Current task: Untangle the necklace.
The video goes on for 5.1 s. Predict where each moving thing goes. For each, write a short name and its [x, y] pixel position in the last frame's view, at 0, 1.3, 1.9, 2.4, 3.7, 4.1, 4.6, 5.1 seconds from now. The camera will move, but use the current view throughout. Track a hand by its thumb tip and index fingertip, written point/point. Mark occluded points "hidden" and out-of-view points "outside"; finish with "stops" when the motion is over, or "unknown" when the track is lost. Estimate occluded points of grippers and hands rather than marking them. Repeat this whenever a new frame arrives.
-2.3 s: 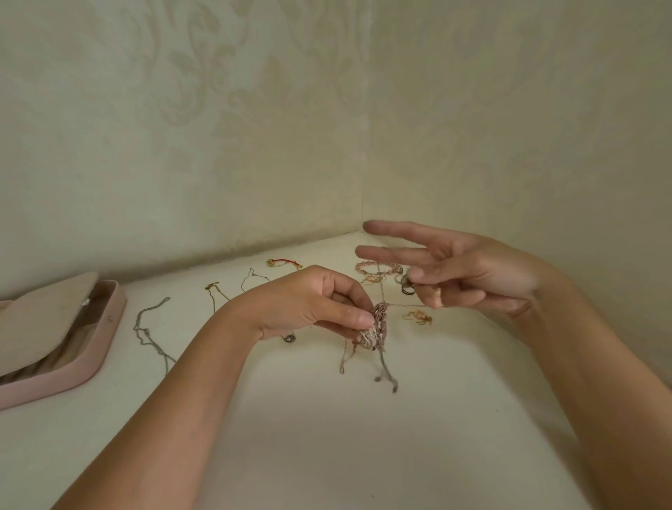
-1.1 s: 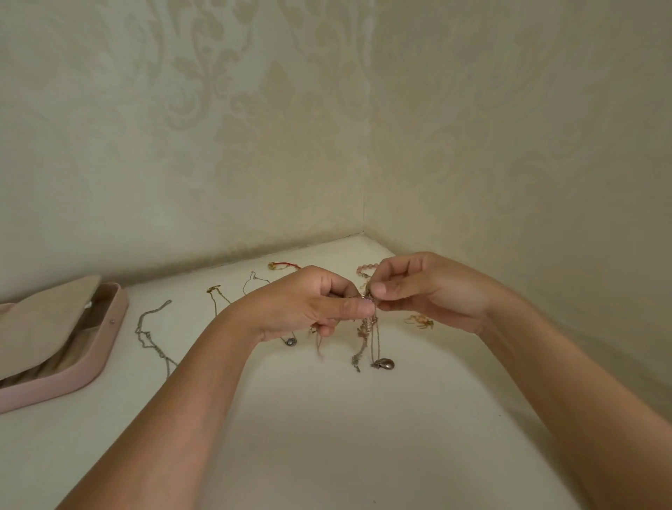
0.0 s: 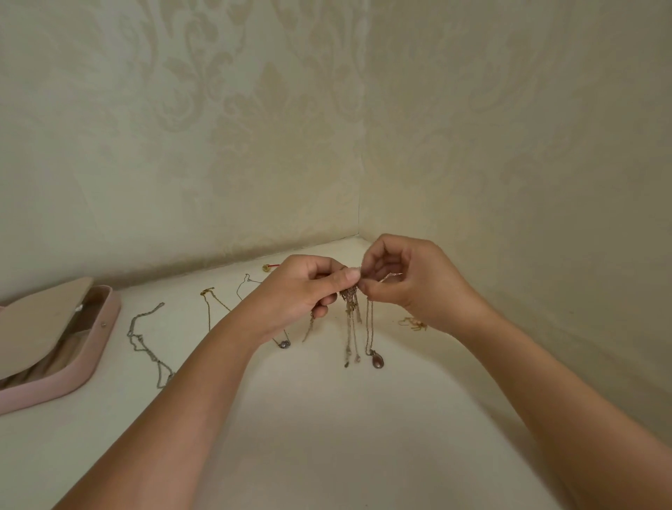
tangled silver necklaces with dark pendant: [355, 308] [360, 315] [354, 323] [359, 323] [318, 277] [314, 307] [330, 349] [322, 344]
left hand: [362, 271]/[359, 291] [356, 283]/[354, 279] [347, 296]/[354, 298] [352, 292]/[347, 291] [287, 207]/[288, 227] [308, 235]/[316, 235] [347, 335]/[351, 351] [327, 288]/[341, 302]
right hand: [358, 287]/[364, 278] [346, 278]/[347, 286] [351, 299]/[361, 299] [357, 286]/[354, 294] [395, 228]/[395, 245] [387, 254]/[376, 258] [391, 251]/[377, 263] [382, 284]/[376, 297]

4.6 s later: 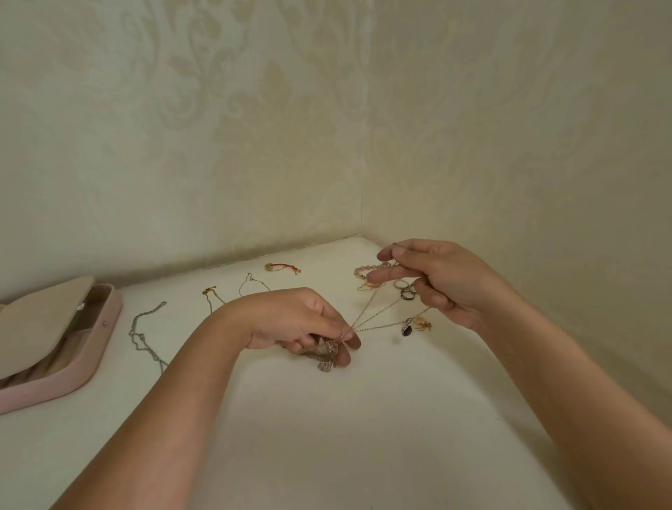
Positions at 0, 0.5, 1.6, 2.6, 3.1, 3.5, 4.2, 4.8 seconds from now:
tangled silver necklaces with dark pendant: [334, 349] [325, 343] [321, 357] [345, 325] [349, 324] [355, 327] stops
left hand: [351, 335]/[355, 351] [330, 287]/[345, 301] [334, 292]/[351, 278] [355, 291]/[349, 290] [347, 292]/[348, 292] [344, 291]/[350, 291] [352, 298]/[357, 294] [347, 280]/[348, 285]
right hand: [396, 250]/[381, 262] [386, 283]/[380, 297] [328, 360]/[330, 354] [355, 295]/[348, 291] [349, 293]/[358, 291] [348, 291]/[361, 294] [358, 294]/[363, 298] [369, 293]/[359, 288]

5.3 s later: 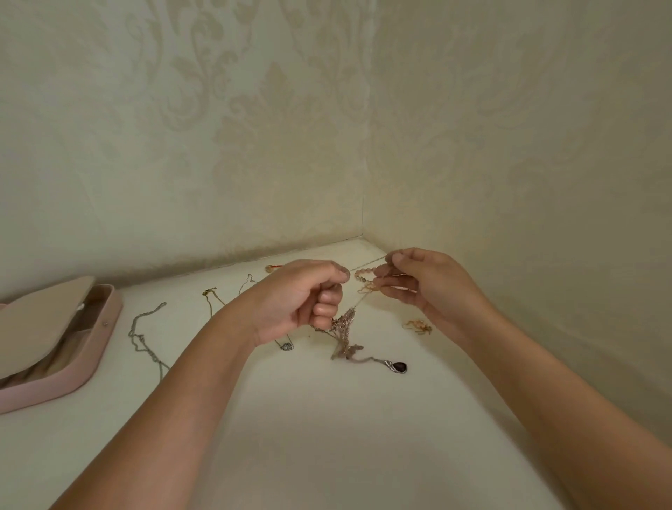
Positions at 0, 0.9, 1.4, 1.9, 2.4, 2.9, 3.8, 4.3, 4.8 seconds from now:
tangled silver necklaces with dark pendant: [345, 336] [354, 353] [355, 331] [352, 323] [351, 312] [359, 311] [338, 303] [330, 313] [330, 306]
left hand: [347, 278]/[329, 278] [362, 338]/[363, 344] [355, 297]/[355, 306] [359, 290]/[356, 301] [354, 282]/[352, 289] [367, 270]/[362, 290] [353, 253]/[355, 269] [358, 256]/[357, 277] [347, 244]/[350, 265]
right hand: [391, 258]/[384, 264] [372, 266]/[365, 275] [346, 306]/[360, 305] [357, 292]/[366, 299] [362, 293]/[366, 282] [375, 279]/[369, 285] [351, 281]/[348, 287] [340, 298]/[341, 297] [352, 280]/[353, 280]

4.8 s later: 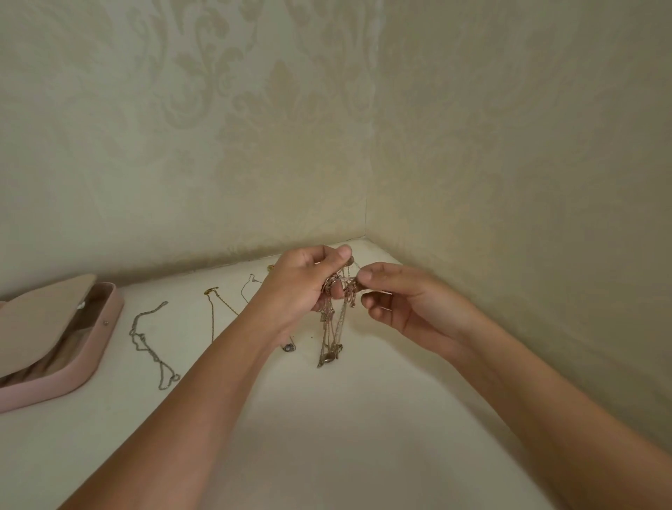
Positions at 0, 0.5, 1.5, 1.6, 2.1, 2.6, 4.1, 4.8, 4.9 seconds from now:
tangled silver necklaces with dark pendant: [334, 308] [332, 300] [359, 286] [356, 296] [350, 283] [356, 286] [381, 283] [381, 368] [376, 375]
left hand: [351, 245]/[354, 266] [322, 227]/[304, 265] [343, 262]/[357, 233] [357, 280]/[368, 249] [367, 286]/[362, 227] [379, 303]/[383, 236] [314, 302]/[351, 263] [290, 385]/[342, 318] [259, 399]/[329, 334]
right hand: [357, 281]/[358, 281] [378, 264]/[378, 262] [428, 240]/[422, 211] [420, 247]/[411, 219] [386, 281]/[383, 280] [364, 274]/[362, 273] [508, 184]/[485, 212] [530, 274]/[542, 302] [531, 289]/[547, 312]

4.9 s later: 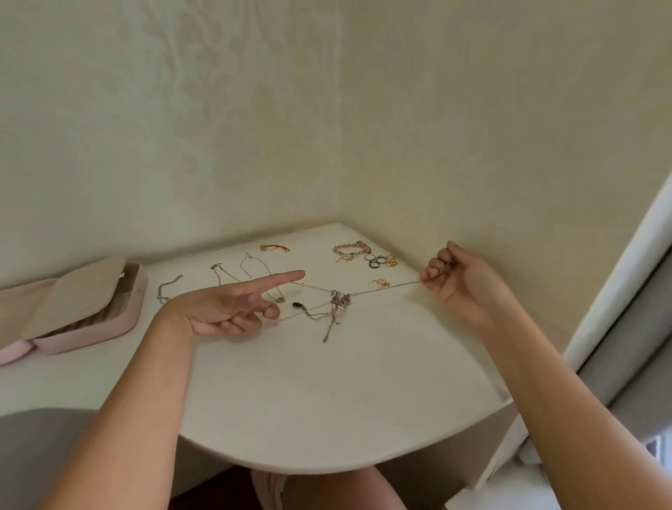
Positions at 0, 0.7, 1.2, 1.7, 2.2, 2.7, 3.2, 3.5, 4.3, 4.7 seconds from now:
tangled silver necklaces with dark pendant: [338, 302] [344, 335] [349, 331] [351, 314] [352, 283] [342, 283] [340, 282] [345, 277] [331, 266] [336, 270]
left hand: [263, 302]/[307, 281] [305, 323]/[318, 292] [279, 311]/[295, 282] [333, 297]/[333, 284] [352, 267]/[348, 264] [343, 273]/[330, 265] [342, 263]/[338, 254] [342, 254]/[342, 251] [328, 238]/[328, 238] [335, 246]/[335, 246]
right hand: [444, 243]/[449, 255] [431, 312]/[427, 318] [367, 330]/[363, 329] [354, 301]/[354, 300] [345, 256]/[350, 267] [341, 271]/[338, 254] [338, 257]/[341, 245] [338, 254]/[342, 239] [338, 227]/[339, 237] [348, 214]/[348, 228]

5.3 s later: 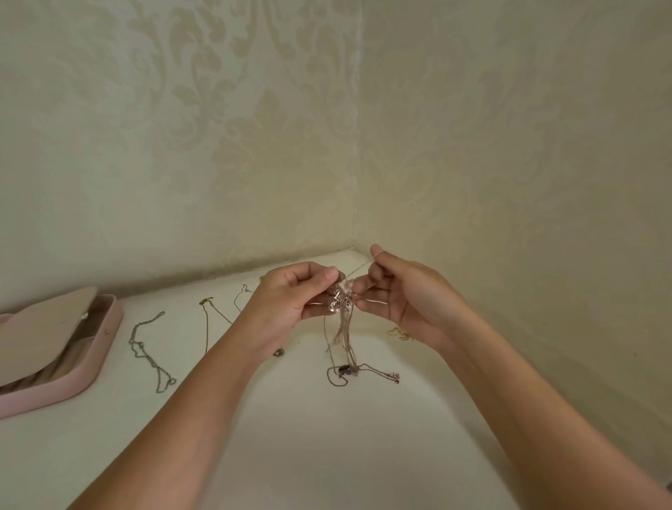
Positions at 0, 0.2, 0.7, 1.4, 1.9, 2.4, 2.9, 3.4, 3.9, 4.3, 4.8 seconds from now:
tangled silver necklaces with dark pendant: [344, 324] [345, 312] [332, 318] [312, 328] [310, 325] [312, 330] [331, 315] [329, 318] [328, 332] [333, 329] [336, 321]
left hand: [337, 273]/[342, 284] [326, 259]/[331, 275] [309, 244]/[317, 253] [332, 259]/[329, 272] [325, 250]/[317, 282] [341, 275]/[333, 294] [334, 288]/[349, 282] [332, 274]/[327, 294] [336, 276]/[342, 296] [337, 277]/[343, 294] [337, 268]/[333, 289]
right hand: [367, 247]/[375, 275] [372, 247]/[387, 275] [349, 266]/[345, 279] [320, 295]/[320, 297] [340, 288]/[339, 292] [369, 255]/[365, 261] [383, 255]/[338, 254] [385, 271]/[381, 276] [328, 312]/[340, 293] [340, 303]/[338, 297] [350, 284]/[346, 289]

